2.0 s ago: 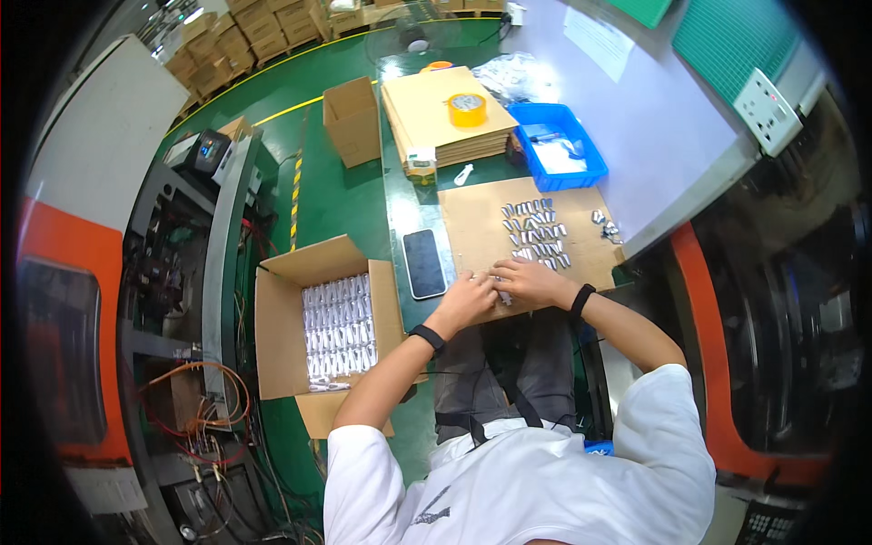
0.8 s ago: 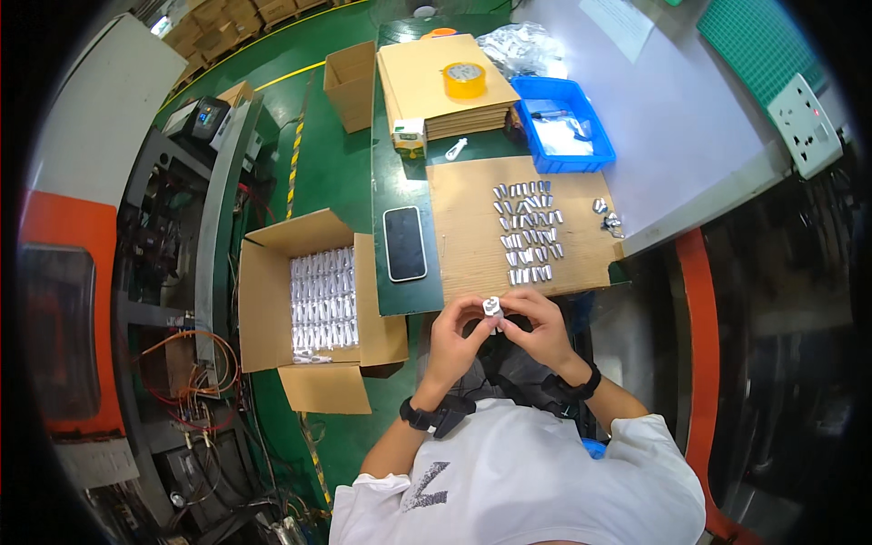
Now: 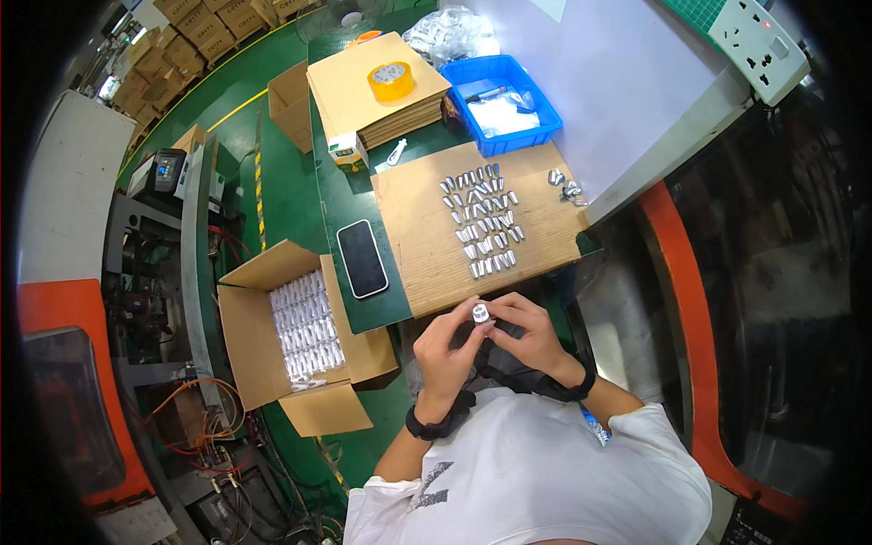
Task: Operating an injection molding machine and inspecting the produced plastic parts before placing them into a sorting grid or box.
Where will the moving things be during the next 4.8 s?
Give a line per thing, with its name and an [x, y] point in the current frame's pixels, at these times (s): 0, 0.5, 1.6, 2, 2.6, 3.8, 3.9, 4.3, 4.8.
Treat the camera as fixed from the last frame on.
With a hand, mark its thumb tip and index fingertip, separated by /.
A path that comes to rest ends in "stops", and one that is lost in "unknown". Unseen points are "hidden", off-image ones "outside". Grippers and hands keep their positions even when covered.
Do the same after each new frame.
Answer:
white plastic part with chrome end: [481, 315] [479, 322] [415, 315] [419, 314] [410, 332] [463, 322] [466, 324] [467, 333] [458, 328]
small clear plastic bag: hidden hidden hidden hidden [502, 119] [474, 284] [476, 289] [472, 308] [474, 318]
left hand: [480, 323]/[467, 304] [470, 321]/[467, 298] [410, 312]/[404, 302] [413, 314]/[406, 303] [406, 329]/[398, 320] [456, 319]/[454, 302] [461, 323]/[462, 306] [467, 330]/[466, 313] [455, 324]/[453, 309]
right hand: [488, 332]/[483, 304] [492, 336]/[481, 327] [497, 121]/[506, 118] [510, 122]/[510, 121] [510, 119]/[510, 118] [483, 269]/[484, 268] [484, 278]/[485, 276] [486, 320]/[482, 317] [477, 308]/[483, 314]

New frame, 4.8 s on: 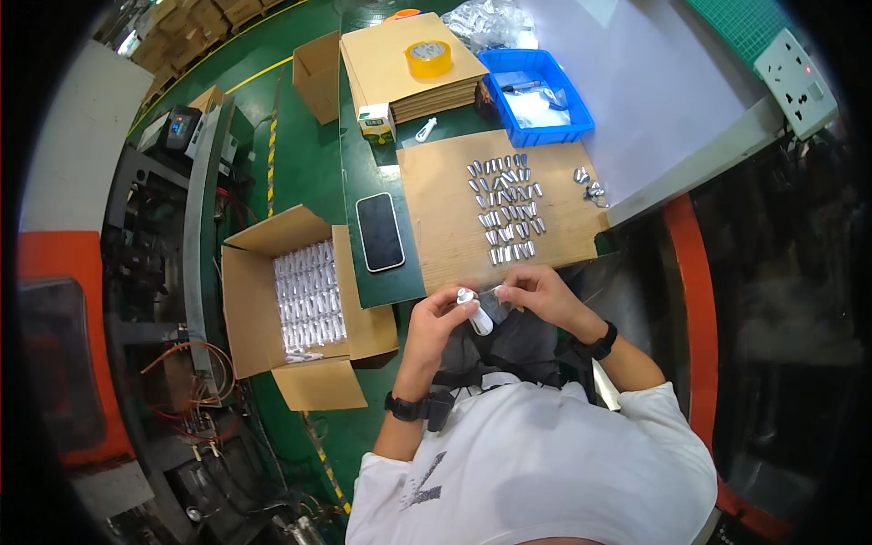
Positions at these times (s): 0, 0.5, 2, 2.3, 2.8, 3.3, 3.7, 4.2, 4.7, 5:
white plastic part with chrome end: [476, 312] [496, 345] [470, 330] [469, 328] [462, 319] [457, 340] [321, 343] [317, 353] stops
small clear plastic bag: [493, 304] [476, 300] [477, 302] [478, 306] [465, 314] [459, 338] [323, 342] [319, 353] stops
left hand: [473, 308]/[473, 292] [491, 359]/[499, 346] [479, 344]/[459, 328] [479, 342]/[462, 327] [456, 327]/[447, 309] [458, 351]/[452, 330] [316, 348]/[314, 341] [312, 350]/[308, 350] [317, 341]/[313, 351] [315, 340]/[313, 350]
right hand: [498, 294]/[502, 301] [485, 292]/[488, 305] [484, 334]/[489, 323] [483, 330]/[483, 324] [469, 330]/[467, 332] [462, 338]/[464, 343] [459, 335]/[457, 338] [476, 335]/[472, 335] [464, 335]/[460, 336] [475, 339]/[471, 339]

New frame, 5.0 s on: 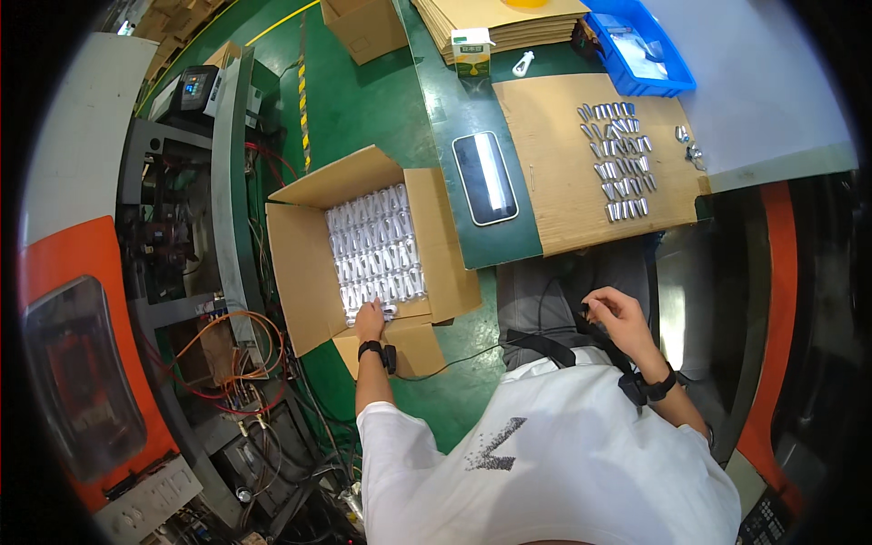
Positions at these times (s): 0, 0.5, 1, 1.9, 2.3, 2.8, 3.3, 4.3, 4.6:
left hand: [377, 299]/[374, 309] [448, 329]/[445, 323] [561, 354]/[545, 343] [446, 369]/[437, 369] [562, 456]/[569, 441] [548, 462]/[545, 458] [530, 460]/[531, 451] [548, 440]/[543, 437] [544, 444]/[538, 439]
right hand: [592, 303]/[586, 303] [609, 306]/[608, 302] [584, 331]/[578, 318] [611, 301]/[602, 298] [622, 416]/[619, 407] [639, 455]/[632, 446] [630, 445]/[629, 440] [631, 429]/[634, 428] [634, 426]/[635, 424]

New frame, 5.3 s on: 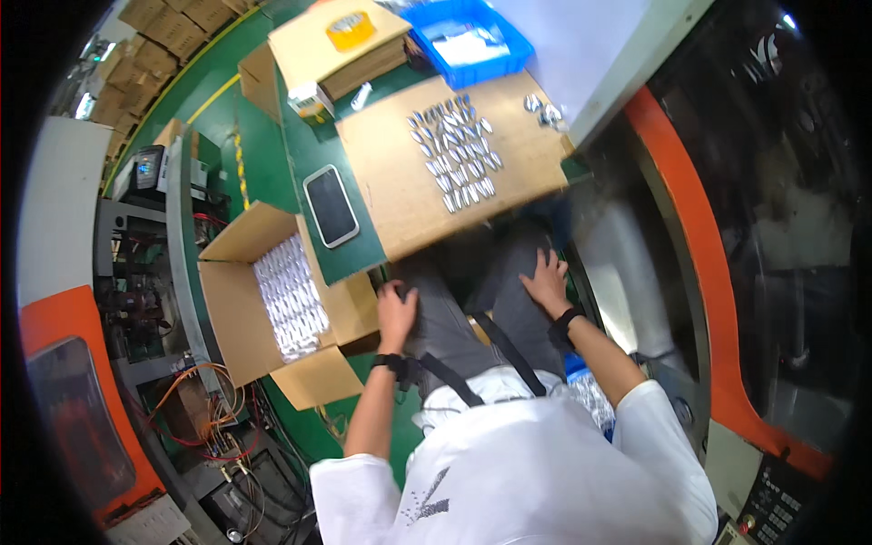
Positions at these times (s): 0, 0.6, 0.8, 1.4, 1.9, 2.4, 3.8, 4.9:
left hand: [414, 290]/[397, 284] [426, 273]/[395, 268] [424, 265]/[396, 264] [427, 266]/[409, 261] stops
right hand: [520, 277]/[537, 248] [514, 260]/[532, 229] [514, 252]/[534, 224] [512, 238]/[529, 228] [512, 233]/[531, 215] stops

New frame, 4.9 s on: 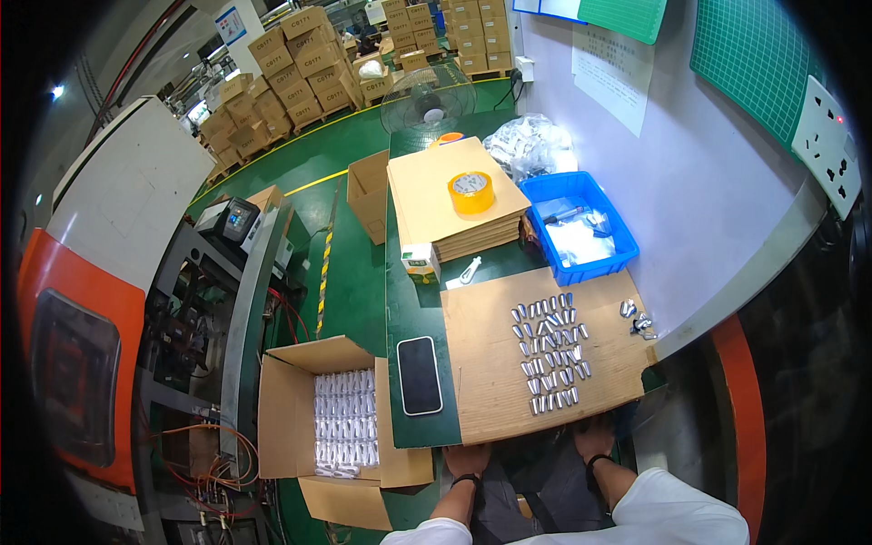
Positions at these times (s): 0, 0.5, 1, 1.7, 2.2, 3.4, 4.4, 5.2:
left hand: [487, 436]/[469, 425] [487, 436]/[468, 424] [486, 436]/[468, 425] [493, 434]/[476, 422] [625, 498]/[636, 506] [627, 499]/[644, 508] [624, 500]/[643, 512] [622, 503]/[637, 519]

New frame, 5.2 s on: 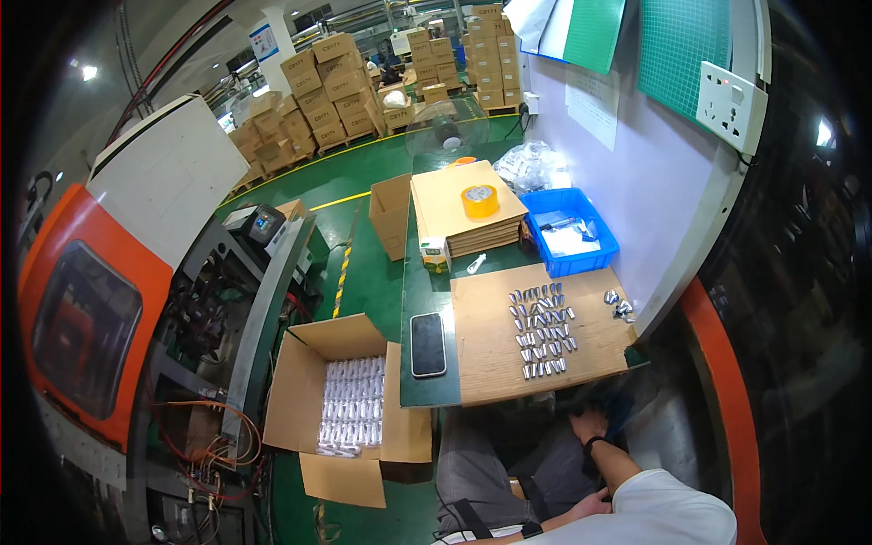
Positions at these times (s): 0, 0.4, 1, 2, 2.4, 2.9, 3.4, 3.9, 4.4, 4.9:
left hand: [614, 487]/[630, 501] [614, 486]/[631, 503] [615, 484]/[633, 497] [601, 449]/[628, 467] [600, 452]/[628, 472] [602, 454]/[627, 469] [593, 437]/[610, 442] [629, 468]/[701, 477] [634, 482]/[713, 497] [638, 494]/[717, 523]

